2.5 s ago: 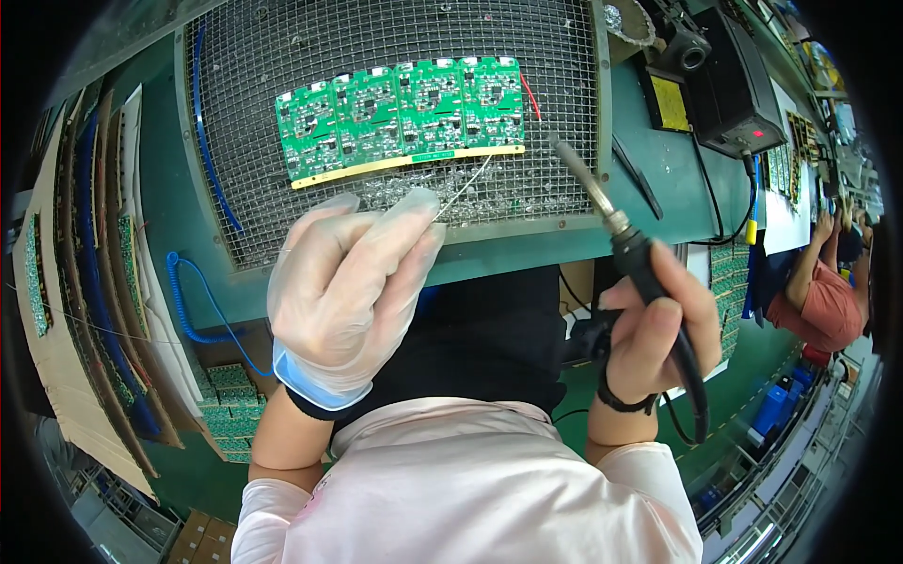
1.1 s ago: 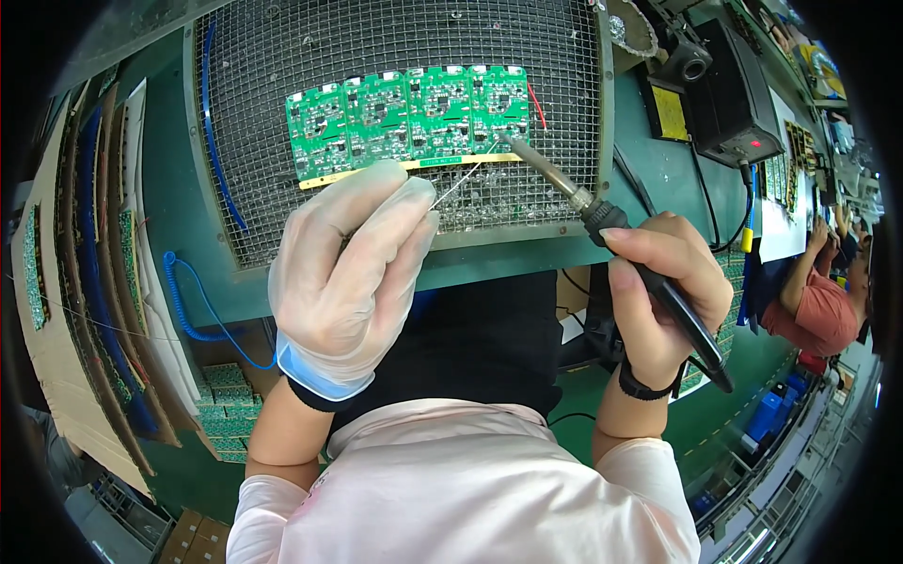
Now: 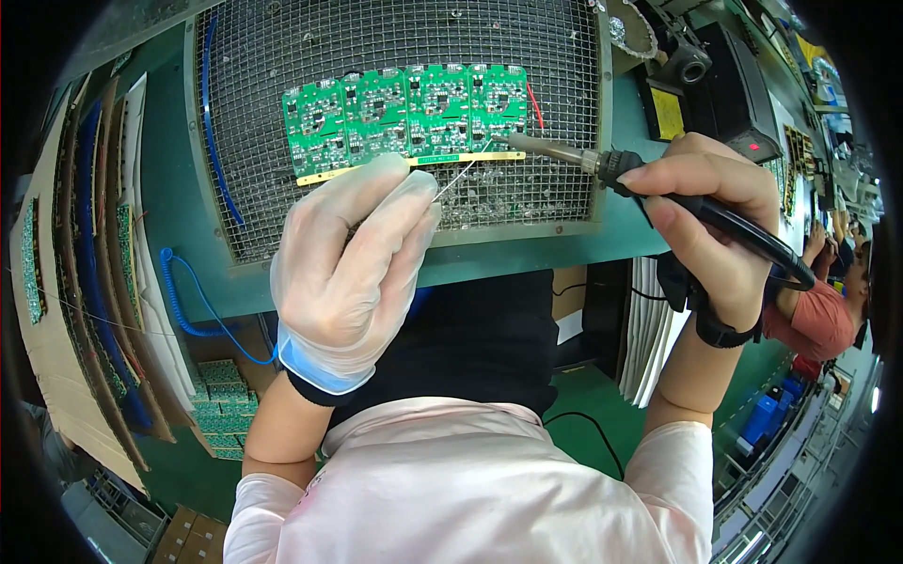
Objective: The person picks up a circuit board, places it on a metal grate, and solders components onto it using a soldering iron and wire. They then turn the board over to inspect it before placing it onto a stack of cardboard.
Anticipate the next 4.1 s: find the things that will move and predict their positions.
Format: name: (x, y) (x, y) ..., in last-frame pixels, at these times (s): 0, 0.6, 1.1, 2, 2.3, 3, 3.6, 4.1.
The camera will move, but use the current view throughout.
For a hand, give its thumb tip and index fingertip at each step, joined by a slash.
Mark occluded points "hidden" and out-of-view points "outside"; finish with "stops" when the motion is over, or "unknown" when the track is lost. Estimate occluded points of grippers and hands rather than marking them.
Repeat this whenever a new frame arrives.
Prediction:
black-handled soldering iron: (635, 178) (631, 177) (637, 171) (646, 181) (636, 178) (638, 191) (666, 191) (701, 114)
thin silver solder wire: hidden (463, 171) (446, 178) (448, 177) (460, 173) (459, 186) (419, 201) (413, 184)
right hand: (652, 220)/(635, 184) (652, 225)/(635, 185) (657, 214)/(638, 169) (667, 198)/(658, 158) (649, 205)/(646, 163) (650, 227)/(654, 183) (686, 202)/(684, 160) (687, 138)/(692, 101)

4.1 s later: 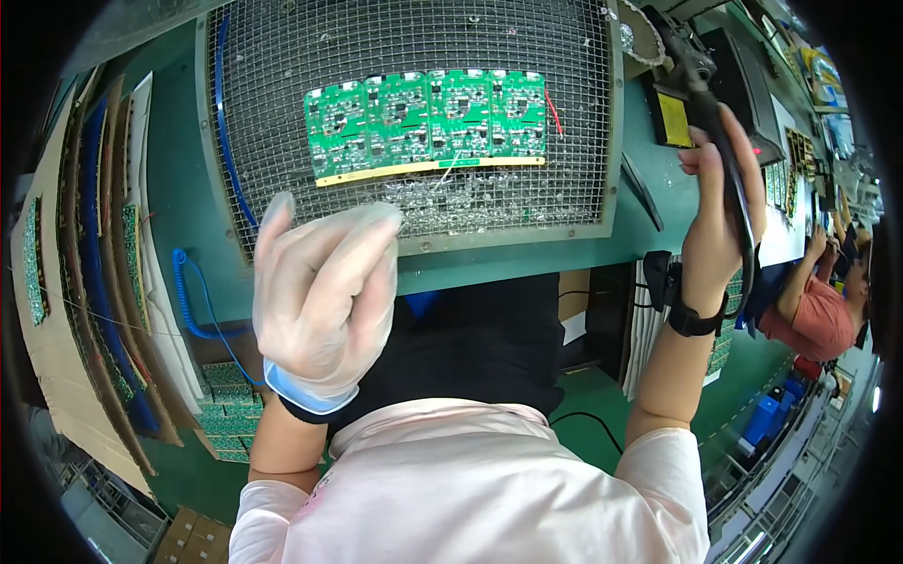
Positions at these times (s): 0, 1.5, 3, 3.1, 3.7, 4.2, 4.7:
black-handled soldering iron: (708, 120) (649, 194) (657, 195) (688, 192) (635, 256) (740, 201) (691, 184)
thin silver solder wire: (430, 186) (482, 180) (484, 184) (484, 184) (485, 182) (488, 180) (473, 157)
left hand: (377, 240)/(394, 211) (427, 227)/(453, 195) (433, 231)/(455, 200) (433, 232)/(455, 201) (430, 228)/(456, 195) (431, 224)/(457, 192) (423, 203)/(426, 189)
right hand: (694, 143)/(699, 107) (669, 232)/(657, 189) (681, 229)/(674, 179) (707, 216)/(698, 167) (649, 287)/(659, 239) (711, 241)/(736, 202) (683, 237)/(707, 183)

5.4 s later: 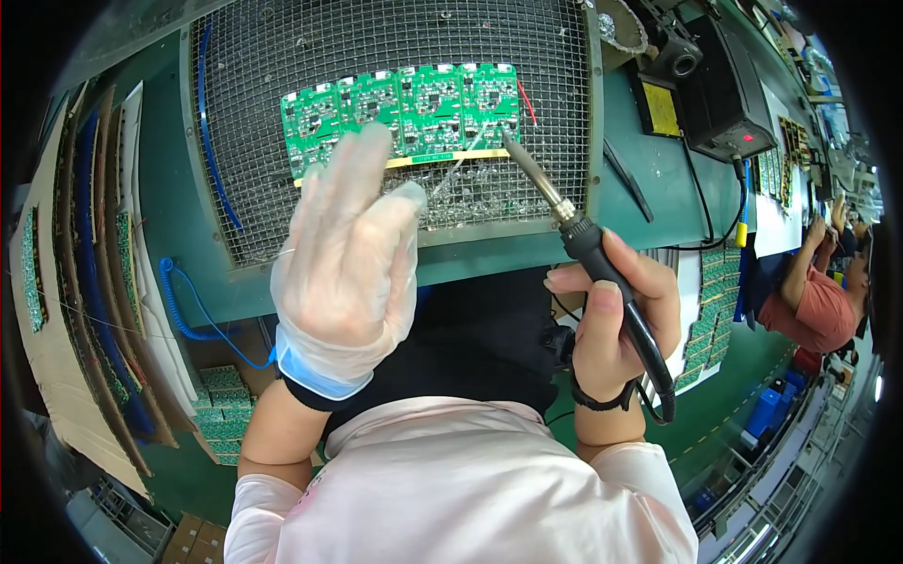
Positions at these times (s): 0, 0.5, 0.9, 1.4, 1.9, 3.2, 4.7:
black-handled soldering iron: (591, 251) (569, 253) (551, 258) (578, 267) (723, 192) (595, 195) (597, 190)
thin silver solder wire: (454, 169) (460, 186) (458, 186) (458, 186) (458, 175) (433, 174) (433, 171)
left hand: (402, 205)/(403, 192) (408, 221)/(413, 211) (405, 220)/(412, 207) (404, 219)/(413, 204) (389, 226)/(406, 198) (382, 234)/(395, 196) (381, 236)/(395, 189)
right hand: (591, 280)/(604, 234) (555, 292)/(584, 246) (541, 294)/(570, 247) (555, 304)/(590, 254) (709, 223)/(723, 186) (606, 209)/(596, 173) (605, 221)/(599, 181)

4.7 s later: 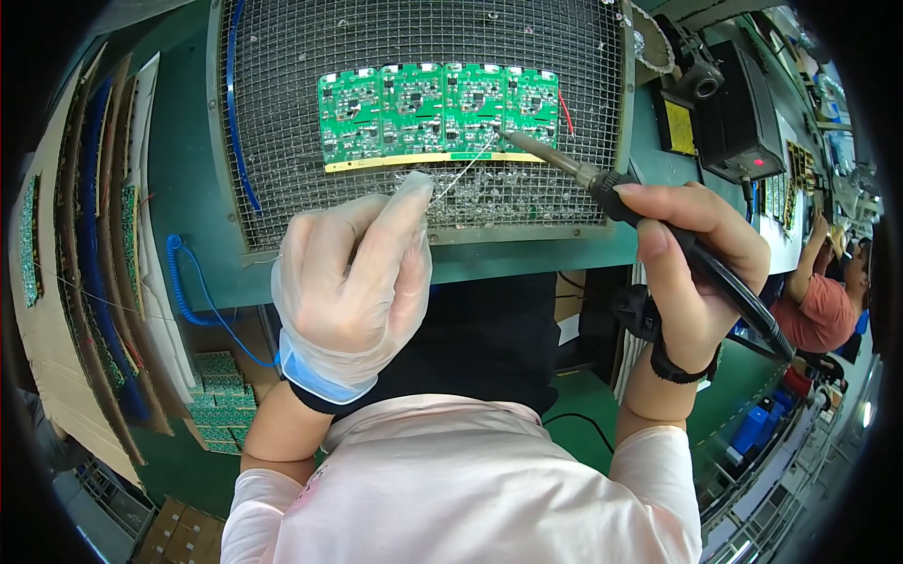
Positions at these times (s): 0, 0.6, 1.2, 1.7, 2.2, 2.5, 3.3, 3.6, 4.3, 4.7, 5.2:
black-handled soldering iron: (626, 203) (627, 196) (739, 146) (601, 261) (582, 247) (695, 233) (570, 247) (555, 256) (530, 259) (550, 278) (549, 255)
thin silver solder wire: (466, 169) (461, 173) (458, 177) (460, 170) (459, 169) (437, 166) (448, 171) (449, 170) (442, 171) stops
left hand: (406, 230)/(428, 184) (404, 232)/(428, 184) (402, 233)/(428, 183) (401, 230)/(423, 183) (402, 228)/(423, 182) (388, 227)/(401, 179) (376, 229)/(405, 192) (382, 228)/(410, 190) (390, 225)/(411, 179) (383, 228)/(403, 179) (385, 230)/(405, 182)
right hand: (632, 233)/(627, 195) (640, 216)/(626, 182) (726, 175)/(723, 137) (627, 290)/(638, 238) (596, 277)/(603, 227) (685, 265)/(708, 219) (578, 287)/(583, 239) (589, 298)/(575, 236) (533, 305)/(554, 240) (545, 325)/(557, 267) (561, 293)/(565, 245)

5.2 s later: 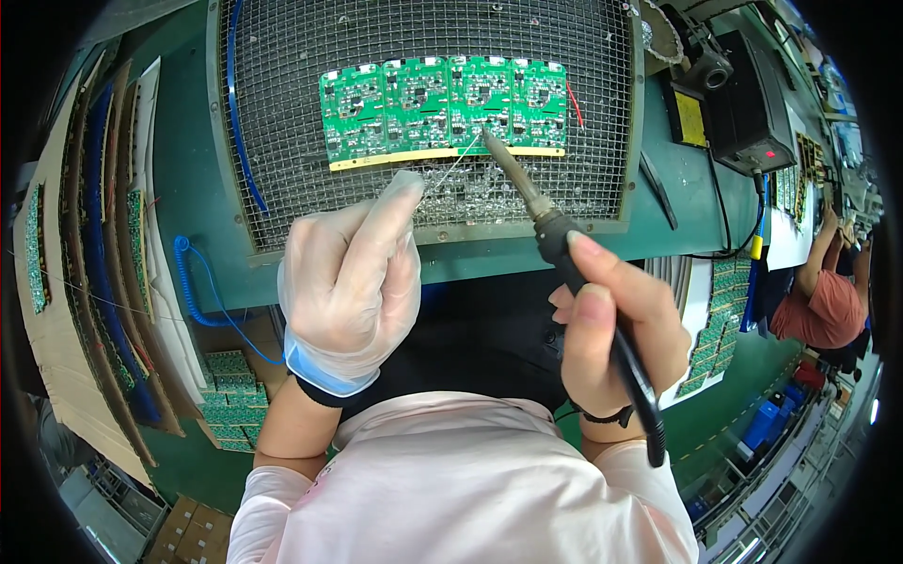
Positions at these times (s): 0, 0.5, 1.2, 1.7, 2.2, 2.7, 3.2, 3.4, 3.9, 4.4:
black-handled soldering iron: (563, 251) (538, 260) (580, 246) (758, 178) (720, 159) (702, 194) (585, 245) (542, 245) (503, 265) (490, 268)
thin silver solder wire: (451, 166) (446, 172) (458, 168) (406, 176) (423, 184) (400, 178) (393, 169) (395, 171) (401, 178) (382, 183)
left hand: (395, 228)/(414, 179) (387, 231)/(409, 181) (389, 224)/(418, 186) (353, 231)/(360, 197) (373, 231)/(381, 197) (351, 220)/(364, 186) (335, 217)/(346, 186) (340, 217)/(349, 183) (346, 221)/(361, 185) (336, 225)/(344, 187)
right hand: (576, 290)/(579, 241) (528, 301)/(541, 250) (613, 278)/(601, 239) (743, 204)/(746, 172) (709, 189)/(726, 156) (702, 230)/(717, 185) (595, 287)/(618, 228) (536, 293)/(560, 234) (501, 309)/(515, 259) (491, 311)/(484, 261)

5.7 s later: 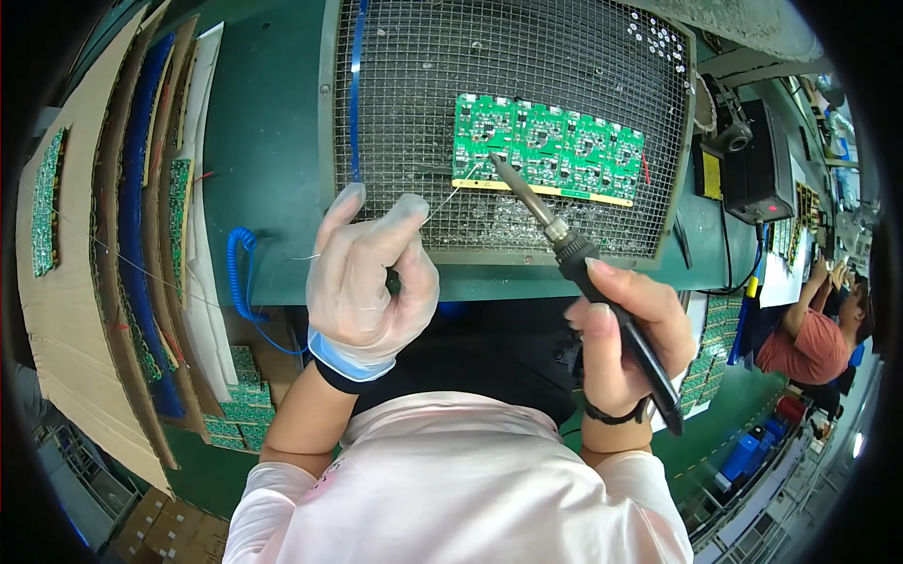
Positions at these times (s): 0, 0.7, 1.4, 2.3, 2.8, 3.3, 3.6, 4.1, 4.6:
black-handled soldering iron: (581, 265) (596, 247) hidden hidden hidden hidden hidden (23, 288) (43, 307)
thin silver solder wire: (451, 193) (448, 200) hidden hidden (321, 148) (330, 122) hidden hidden hidden
green circuit board panel: hidden hidden hidden hidden hidden hidden (40, 179) (62, 115) hidden
left hand: (400, 230)/(414, 200) (403, 232)/(422, 203) (313, 252)/(310, 194) (322, 234)/(318, 175) (342, 212)/(320, 159) (360, 184)/(332, 136) (368, 184)/(342, 138) (379, 187)/(352, 136) (357, 198)/(334, 157)
right hand: (581, 304)/(587, 264) (602, 278)/(591, 250) outside outside unknown

